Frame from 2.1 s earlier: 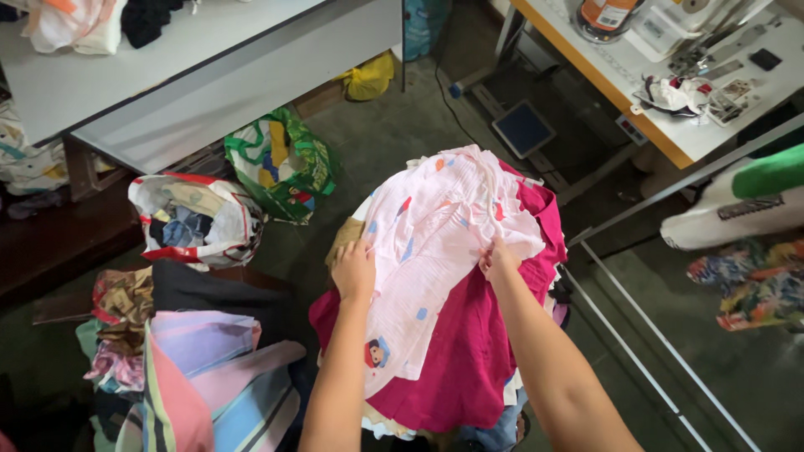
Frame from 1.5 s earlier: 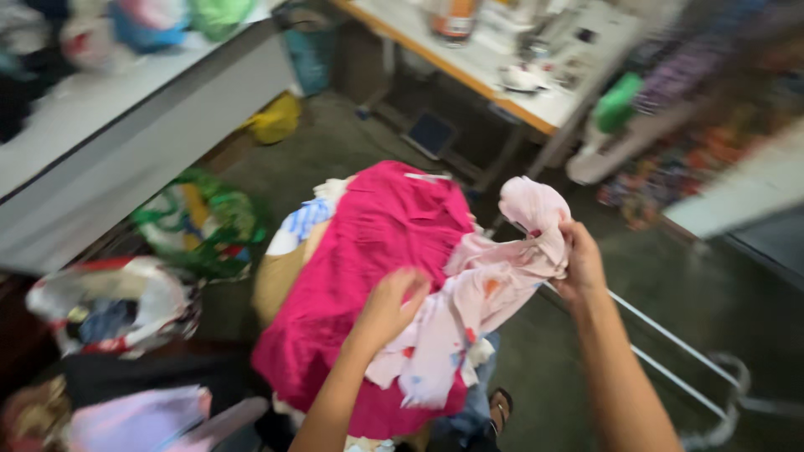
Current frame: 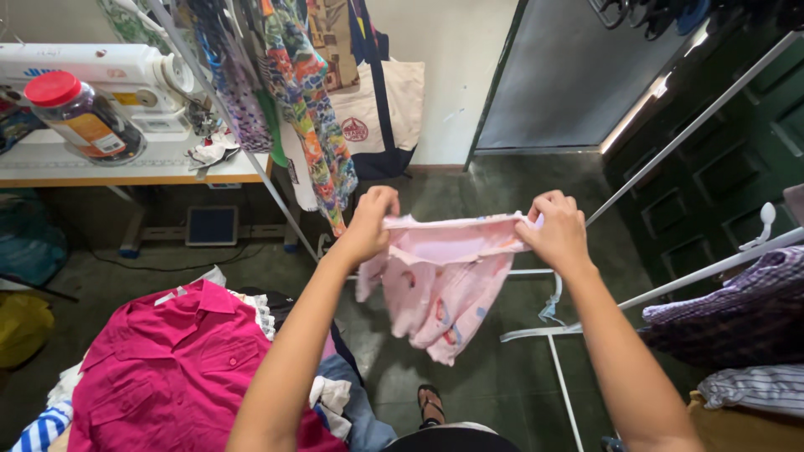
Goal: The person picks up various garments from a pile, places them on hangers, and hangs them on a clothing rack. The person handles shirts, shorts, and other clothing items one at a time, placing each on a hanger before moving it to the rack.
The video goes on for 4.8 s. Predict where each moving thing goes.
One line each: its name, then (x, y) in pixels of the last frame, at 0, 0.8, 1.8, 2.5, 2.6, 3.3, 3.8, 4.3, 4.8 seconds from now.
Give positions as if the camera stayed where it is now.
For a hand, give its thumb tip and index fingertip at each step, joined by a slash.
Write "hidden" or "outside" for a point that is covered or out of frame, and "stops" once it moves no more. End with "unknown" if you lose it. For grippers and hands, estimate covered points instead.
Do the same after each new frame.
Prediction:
light pink printed shirt: (442, 276) (398, 251) (391, 248) (392, 265) (399, 271) (398, 271) (407, 262) (425, 275) (456, 264)
black plastic hanger: hidden hidden (568, 158) (459, 221) (461, 216) (417, 222) (404, 220) (445, 198) (443, 203)
left hand: (387, 227)/(395, 216) (383, 208)/(408, 183) (357, 210)/(385, 172) (428, 229)/(436, 196) (426, 220)/(421, 189) (369, 231)/(359, 222) (344, 235)/(337, 224) (359, 225)/(339, 215) (394, 224)/(383, 200)
right hand: (521, 226)/(532, 223) outside (601, 196)/(602, 184) (498, 242)/(500, 233) (504, 238)/(506, 228) (479, 237)/(480, 234) (492, 209)/(502, 208) (491, 213)/(490, 202) (500, 217)/(497, 204)

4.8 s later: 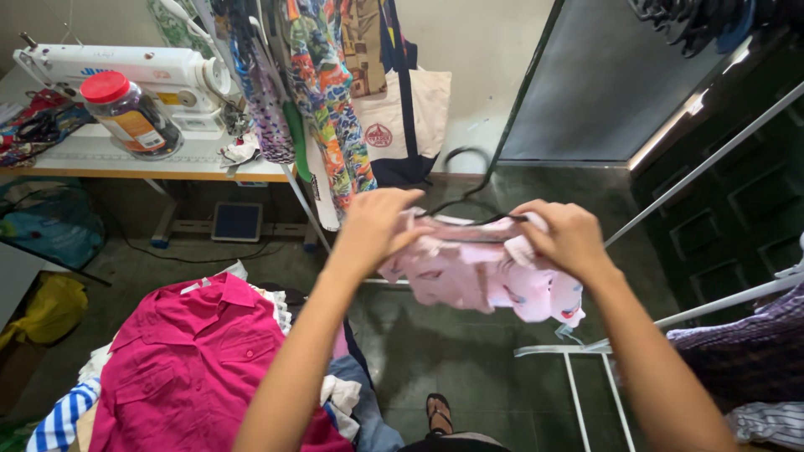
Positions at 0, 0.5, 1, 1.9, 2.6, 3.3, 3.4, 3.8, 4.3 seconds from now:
light pink printed shirt: (477, 270) (445, 273) (508, 185) (355, 163) (347, 213) stops
black plastic hanger: (467, 208) (457, 189) outside outside hidden hidden hidden hidden hidden
magenta button-up shirt: (195, 373) (195, 373) (195, 373) (195, 373) (195, 373) outside outside outside outside
left hand: (418, 227)/(408, 203) (441, 186)/(431, 180) (313, 19)/outside (284, 37)/(283, 3) (139, 380)/(139, 370) outside outside outside (218, 376)/(188, 386)
right hand: (524, 226)/(522, 212) (540, 245)/(535, 228) (566, 52)/(569, 29) (293, 3)/outside (301, 286)/(296, 280) (314, 309)/(322, 305) (314, 309)/(320, 306) (350, 353)/(357, 349) (290, 335)/(295, 323)

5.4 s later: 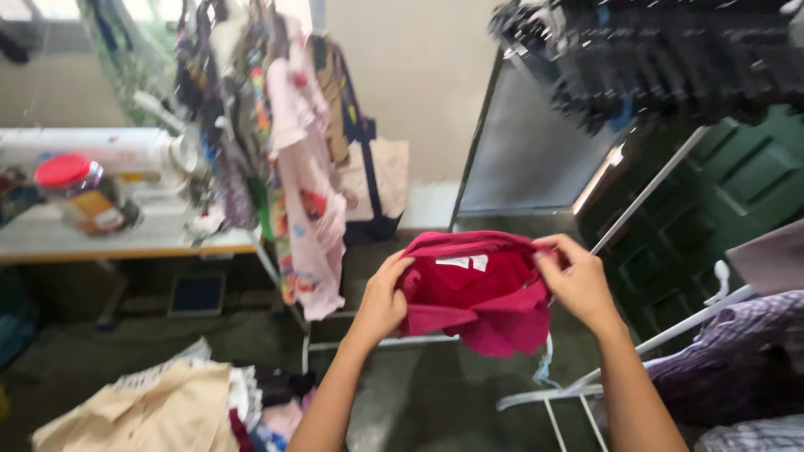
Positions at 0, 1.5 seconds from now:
magenta button-up shirt: (477, 291) (404, 316)
left hand: (392, 292)/(410, 257) (376, 268)/(383, 245)
right hand: (536, 252)/(535, 241) (582, 80)/(597, 73)

